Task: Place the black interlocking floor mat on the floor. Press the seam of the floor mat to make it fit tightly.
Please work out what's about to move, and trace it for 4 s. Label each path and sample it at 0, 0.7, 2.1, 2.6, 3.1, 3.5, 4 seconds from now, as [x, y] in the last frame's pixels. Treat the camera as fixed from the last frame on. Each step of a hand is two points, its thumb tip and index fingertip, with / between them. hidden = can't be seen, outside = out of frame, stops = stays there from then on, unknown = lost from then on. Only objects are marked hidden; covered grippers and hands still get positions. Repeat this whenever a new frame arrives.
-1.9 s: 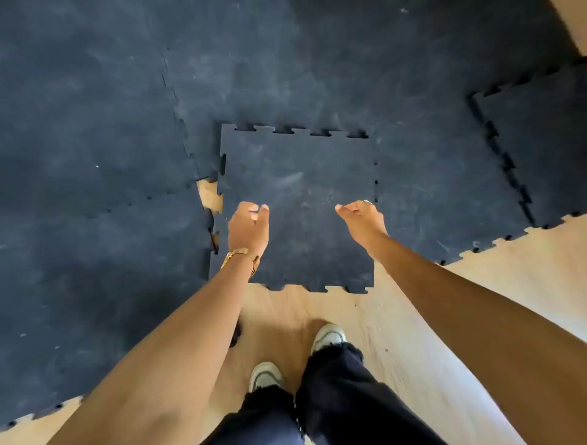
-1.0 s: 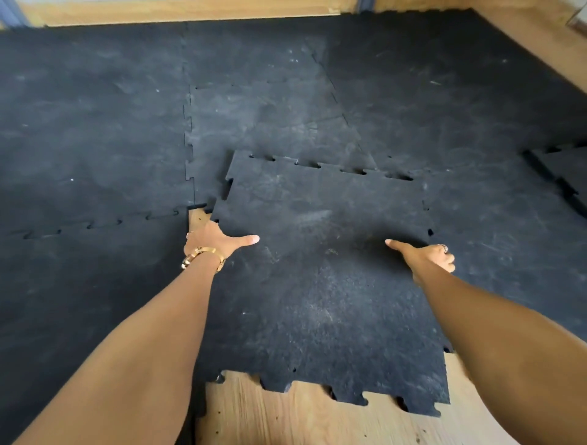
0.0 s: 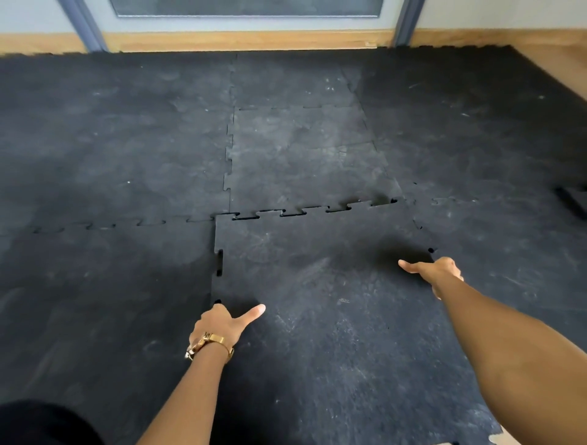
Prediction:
black interlocking floor mat: [332, 307] [327, 306] [331, 289] [331, 292] stops
left hand: [263, 305]/[226, 325] [265, 300]/[227, 322] [233, 269]/[234, 207] [233, 270]/[228, 212] [216, 241]/[230, 214] [218, 251]/[227, 212] [223, 252]/[216, 227]
right hand: [399, 263]/[434, 271] [400, 267]/[431, 275] [272, 274]/[273, 210] [269, 274]/[270, 214] [268, 274]/[271, 214] [201, 320]/[236, 246] [209, 296]/[212, 272]

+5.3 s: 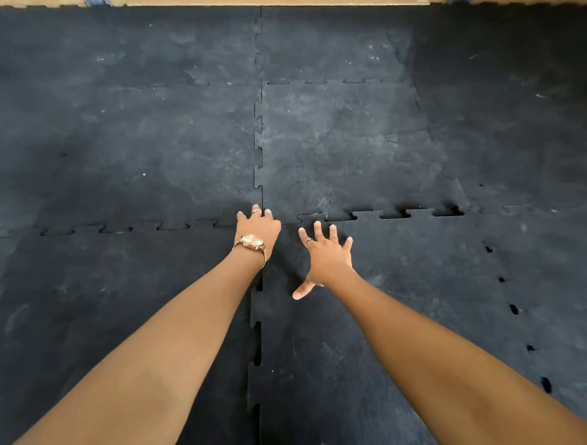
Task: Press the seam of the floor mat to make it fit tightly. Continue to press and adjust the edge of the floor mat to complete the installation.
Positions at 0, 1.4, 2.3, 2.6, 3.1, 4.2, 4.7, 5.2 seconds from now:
black interlocking floor mat: [379, 323] [382, 322] [379, 315] [375, 313] [371, 308] [376, 308] [377, 309] [377, 315]
left hand: [255, 246]/[266, 224] [359, 278]/[350, 205] [363, 272]/[361, 205] [366, 272]/[361, 203] [370, 264]/[365, 209] [377, 276]/[371, 206] [374, 275]/[396, 210] [374, 274]/[402, 212]
right hand: [296, 298]/[304, 226] [383, 270]/[401, 211] [383, 263]/[404, 208] [445, 228]/[500, 229] [447, 219]/[474, 221] [448, 234]/[458, 213] [423, 254]/[420, 209] [422, 260]/[462, 225]

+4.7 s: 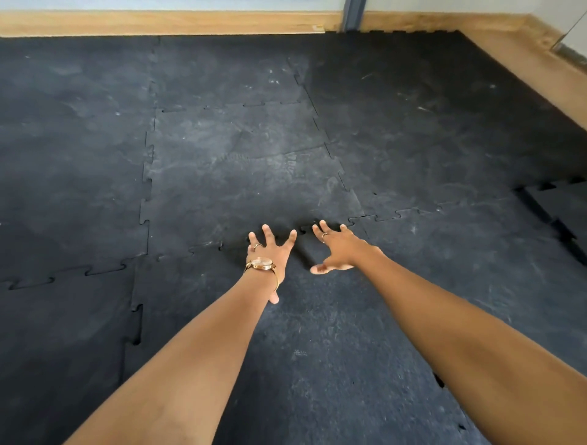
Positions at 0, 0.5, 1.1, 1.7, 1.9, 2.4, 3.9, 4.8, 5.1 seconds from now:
black interlocking floor mat: [279, 338] [279, 345] [285, 356] [286, 356] [289, 355] [288, 363] [272, 362] [285, 344] [290, 359]
left hand: [273, 301]/[290, 229] [272, 300]/[297, 230] [300, 324]/[334, 247] [335, 344]/[389, 293] [338, 349]/[392, 294] [375, 342]/[424, 331] [344, 409]/[389, 347] [279, 338]/[309, 257] [275, 338]/[266, 264]
right hand: [320, 270]/[316, 225] [320, 277]/[356, 236] [340, 329]/[379, 261] [341, 372]/[405, 315] [348, 379]/[406, 316] [352, 426]/[444, 394] outside/[414, 432] [324, 317]/[372, 255] [325, 321]/[361, 260]

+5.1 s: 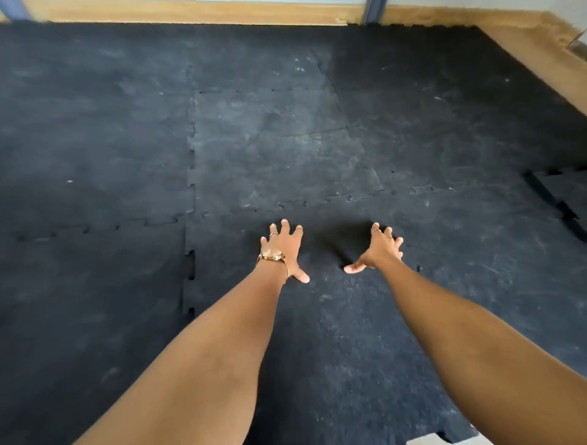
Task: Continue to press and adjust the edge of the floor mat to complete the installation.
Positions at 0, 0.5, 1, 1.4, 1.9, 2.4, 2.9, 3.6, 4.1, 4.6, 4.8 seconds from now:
black interlocking floor mat: [316, 303] [312, 294] [306, 286] [305, 291] [307, 294] [308, 299] [308, 297] [310, 301] stops
left hand: [305, 282]/[297, 223] [217, 300]/[188, 229] [199, 306]/[187, 228] [199, 300]/[189, 234] [202, 306]/[196, 240] [186, 349]/[202, 270] [180, 361]/[201, 271] [194, 368]/[196, 285] [190, 381]/[196, 287] outside/[207, 322] outside/[207, 319]
right hand: [347, 272]/[380, 224] [229, 290]/[205, 221] [227, 290]/[203, 221] [222, 291]/[245, 213] [222, 291]/[245, 213] [203, 363]/[213, 276] [198, 374]/[212, 274] [195, 375]/[218, 281] outside/[224, 323] outside/[253, 340] outside/[251, 338]

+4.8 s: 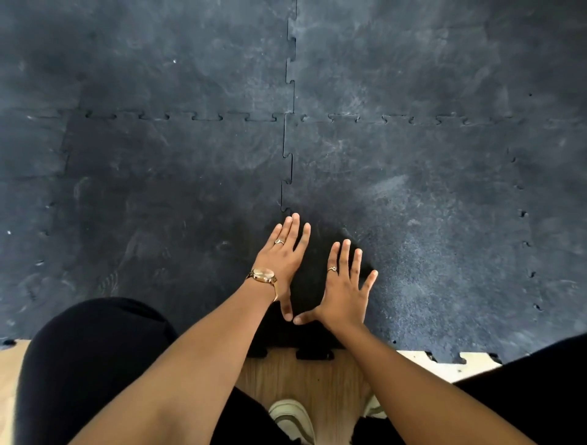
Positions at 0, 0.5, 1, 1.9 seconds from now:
left hand: [294, 314]/[305, 219] [292, 316]/[288, 241] [292, 316]/[285, 240] [287, 271]/[292, 184]
right hand: [290, 322]/[342, 243] [303, 313]/[322, 226] [304, 287]/[294, 201] [328, 267]/[343, 190]

